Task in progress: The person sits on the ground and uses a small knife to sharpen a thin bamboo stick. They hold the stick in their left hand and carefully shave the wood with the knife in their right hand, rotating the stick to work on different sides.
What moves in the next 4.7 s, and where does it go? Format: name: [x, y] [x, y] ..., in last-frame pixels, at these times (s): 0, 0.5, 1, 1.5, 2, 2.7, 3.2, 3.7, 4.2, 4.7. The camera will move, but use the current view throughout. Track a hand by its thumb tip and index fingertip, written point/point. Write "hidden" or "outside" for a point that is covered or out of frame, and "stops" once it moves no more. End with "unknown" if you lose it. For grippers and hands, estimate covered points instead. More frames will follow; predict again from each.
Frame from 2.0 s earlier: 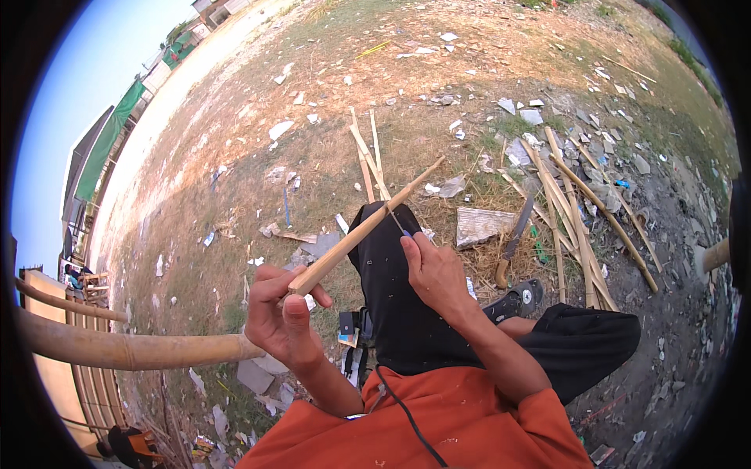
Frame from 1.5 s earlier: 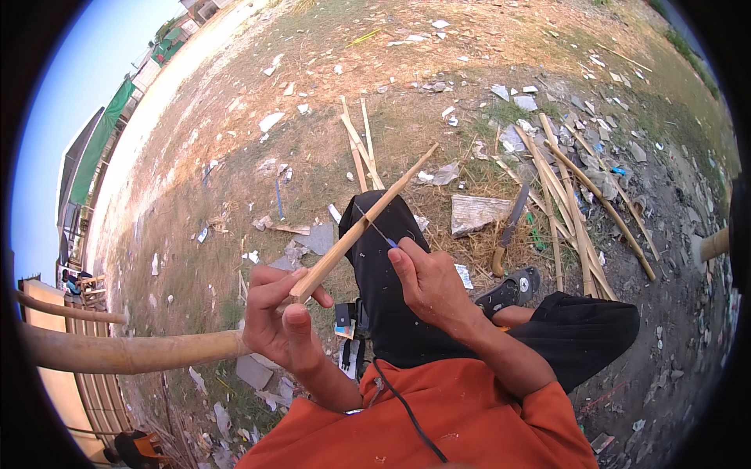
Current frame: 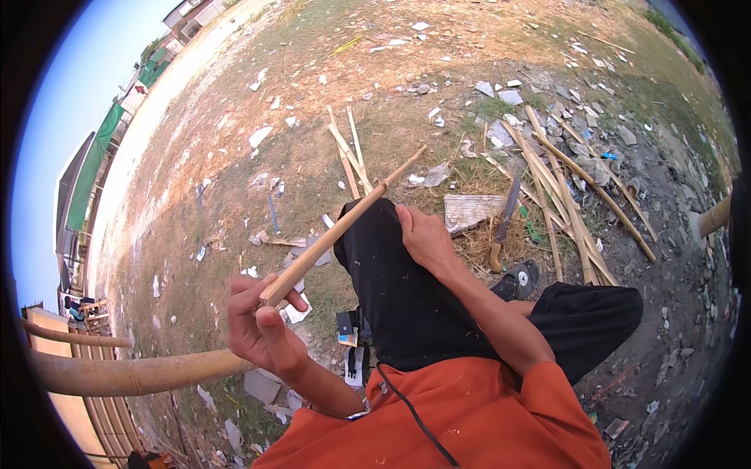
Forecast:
long split bamboo strip: [344, 224] [341, 222] [373, 233] [377, 227] [377, 227] [379, 226] [384, 230] [378, 227] [378, 229] [384, 233]
small blue-handled knife: [395, 205] [414, 210] [382, 253] [396, 225] [357, 291] [369, 284] [372, 272] [392, 222] [405, 206] [411, 197]
left hand: [260, 313]/[268, 277] [262, 310]/[270, 276] [312, 322]/[310, 281] [308, 323]/[306, 279] [322, 318]/[308, 280] [330, 322]/[313, 294] [321, 324]/[314, 293] [305, 316]/[298, 286] [305, 321]/[299, 293] [317, 308]/[311, 292]
right hand: [398, 209]/[404, 221] [418, 220]/[419, 232] [387, 272]/[400, 277] [394, 247]/[407, 254] [367, 308]/[388, 305] [373, 310]/[394, 306] [380, 285]/[398, 287] [393, 239]/[407, 248] [401, 220]/[412, 227] [413, 203]/[428, 207]

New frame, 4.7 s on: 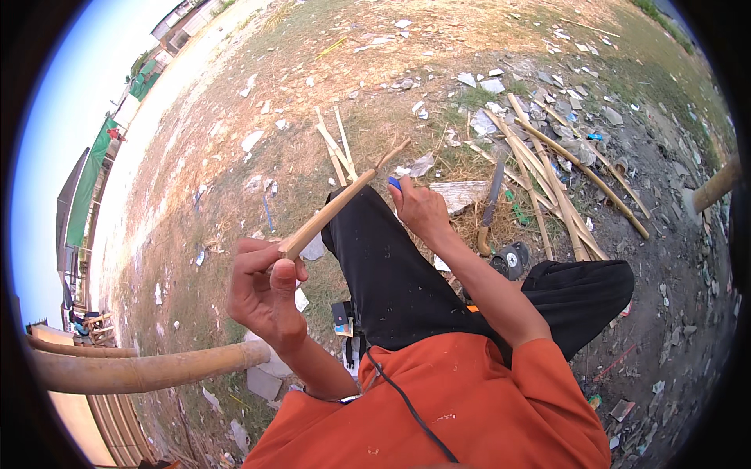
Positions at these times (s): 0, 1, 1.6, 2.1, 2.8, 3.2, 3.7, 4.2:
small blue-handled knife: [391, 181] [437, 183] [446, 173] [367, 202] [355, 238] [382, 203] [382, 214] [405, 190]
left hand: [286, 262]/[285, 254] [294, 267]/[289, 244] [296, 268]/[285, 247] [296, 264]/[284, 242] [307, 264]/[293, 250] [309, 264]/[296, 248] [324, 260]/[305, 242] [296, 263]/[291, 250]
right hand: [393, 186]/[408, 190] [437, 186]/[442, 195] [438, 180]/[448, 185] [382, 216]/[376, 219] [366, 259]/[375, 248] [388, 227]/[397, 224] [384, 220]/[393, 218] [401, 198]/[408, 198]

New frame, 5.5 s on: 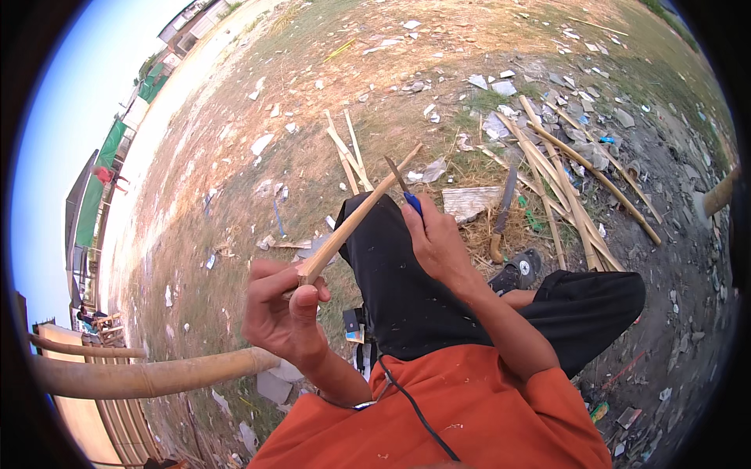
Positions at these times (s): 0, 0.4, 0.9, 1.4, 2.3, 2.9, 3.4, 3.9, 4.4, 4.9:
small blue-handled knife: [407, 195] [356, 272] [360, 276] [362, 292] [435, 234] [380, 236] [375, 236] [414, 202] [451, 213] [344, 262]
left hand: [304, 291]/[298, 272] [327, 294]/[303, 274] [322, 291]/[305, 275] [327, 292]/[311, 276] [300, 287]/[295, 281] [309, 291]/[300, 278] [307, 289]/[298, 276] [296, 293]/[290, 275] [291, 294]/[285, 279] [286, 279]/[284, 279]
right hand: [408, 214]/[413, 212] [369, 299]/[370, 283] [370, 294]/[383, 286] [370, 317]/[380, 303] [437, 242]/[443, 242] [384, 257]/[393, 253] [381, 252]/[393, 248] [414, 208]/[421, 208] [449, 212]/[457, 212] [354, 282]/[364, 273]

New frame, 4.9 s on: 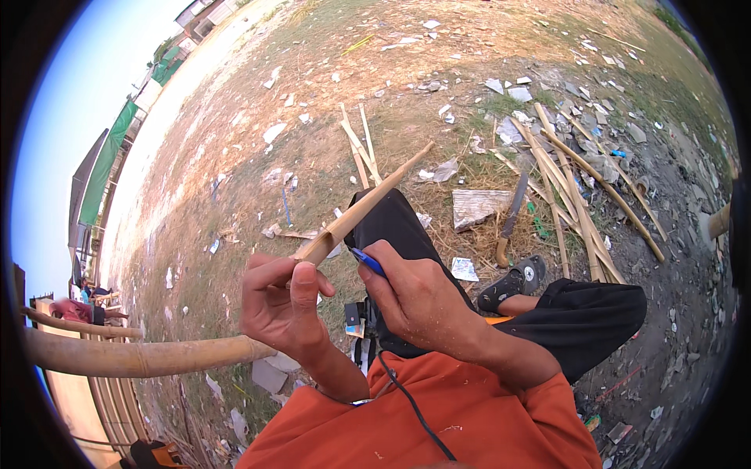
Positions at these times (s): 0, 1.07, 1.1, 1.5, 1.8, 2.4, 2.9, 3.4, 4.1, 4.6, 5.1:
small blue-handled knife: [357, 253] [409, 218] [426, 224] [370, 262] [385, 242] [387, 238] [386, 238] [365, 274] [391, 225] [416, 200] [456, 219]
left hand: [299, 265]/[297, 265] [311, 268]/[303, 265] [312, 269]/[303, 265] [330, 271]/[317, 266] [324, 272]/[311, 270] [301, 276]/[304, 259] [265, 273]/[288, 257] [307, 271]/[301, 273] [284, 264]/[296, 268] [286, 270]/[291, 265] [273, 260]/[267, 236]
right hand: [365, 273]/[375, 265] [414, 242]/[424, 239] [428, 235]/[437, 234] [378, 287]/[379, 274] [386, 265]/[401, 263] [388, 258]/[397, 254] [387, 258]/[393, 253] [369, 292]/[384, 285] [396, 242]/[406, 240] [419, 210]/[426, 212] [453, 224]/[460, 226]

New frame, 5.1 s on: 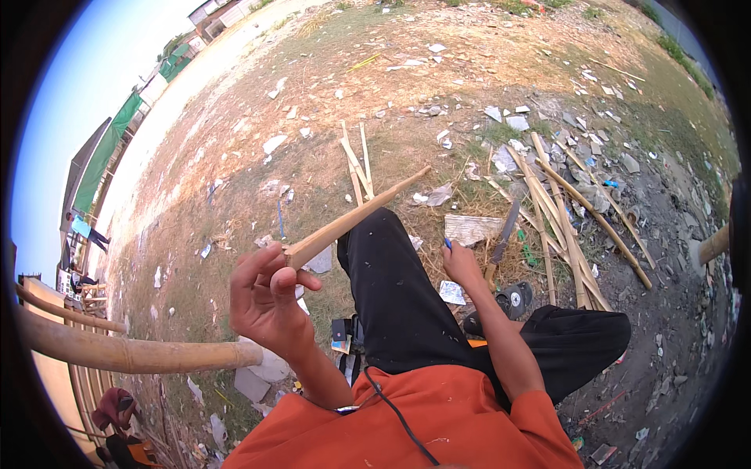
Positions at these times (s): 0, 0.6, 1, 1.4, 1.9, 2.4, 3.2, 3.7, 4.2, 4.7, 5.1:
long split bamboo strip: [358, 215] [352, 217] [353, 220] [352, 225] [363, 228] [373, 223] [381, 219] [381, 223] [387, 227] [382, 219] [382, 219]
small blue-handled knife: [447, 243] [370, 237] [345, 271] [348, 275] [357, 251] [357, 277] [381, 268] [370, 270] [380, 260] [402, 230] [410, 224]
left hand: [276, 271]/[269, 247] [294, 254]/[286, 243] [307, 268]/[291, 251] [308, 275]/[293, 258] [321, 279]/[304, 259] [320, 272]/[309, 273] [322, 272]/[310, 267] [315, 273]/[312, 274] [325, 279]/[313, 271] [301, 267]/[301, 267] [297, 275]/[298, 276]
right hand: [444, 248]/[451, 250] [358, 265]/[356, 217] [335, 298]/[318, 237] [345, 300]/[323, 238] [353, 284]/[340, 224] [356, 299]/[368, 288] [380, 290]/[397, 286] [368, 293]/[385, 285] [380, 279]/[393, 277] [398, 246]/[406, 246] [409, 229]/[416, 230]

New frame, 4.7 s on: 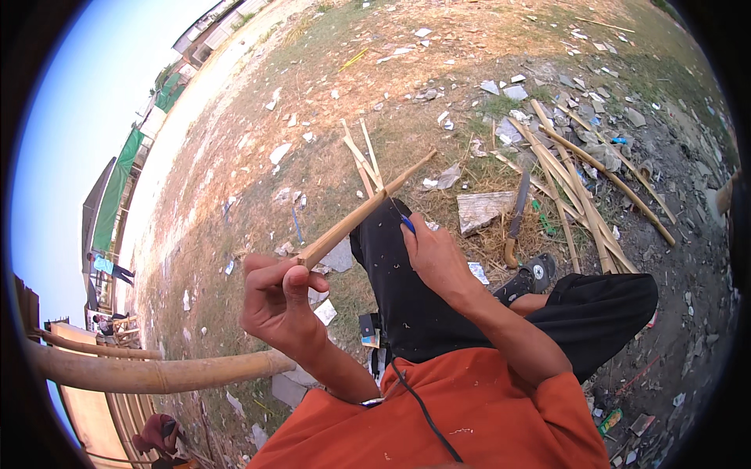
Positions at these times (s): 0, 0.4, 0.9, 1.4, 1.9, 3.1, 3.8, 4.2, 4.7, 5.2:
long split bamboo strip: [366, 209] [367, 209] [364, 212] [370, 216] [370, 216] [372, 213] [361, 214] [362, 209] [365, 212] [364, 226]
small blue-handled knife: [404, 218] [413, 211] [441, 218] [365, 269] [387, 244] [374, 256] [398, 224] [401, 209] [449, 222] [395, 224]
left hand: [293, 267]/[297, 267] [291, 274]/[296, 276] [297, 276]/[299, 272] [319, 278]/[309, 272] [319, 276]/[312, 274] [321, 281]/[318, 270] [296, 283]/[299, 273] [287, 283]/[291, 273] [289, 265]/[282, 248] [331, 285]/[311, 262]
right hand: [401, 234]/[410, 233] [413, 216]/[421, 216] [437, 220]/[445, 225] [366, 289]/[382, 284] [388, 261]/[401, 263] [375, 278]/[392, 276] [400, 236]/[409, 240] [406, 220]/[412, 224] [444, 225]/[456, 229] [381, 235]/[390, 216]

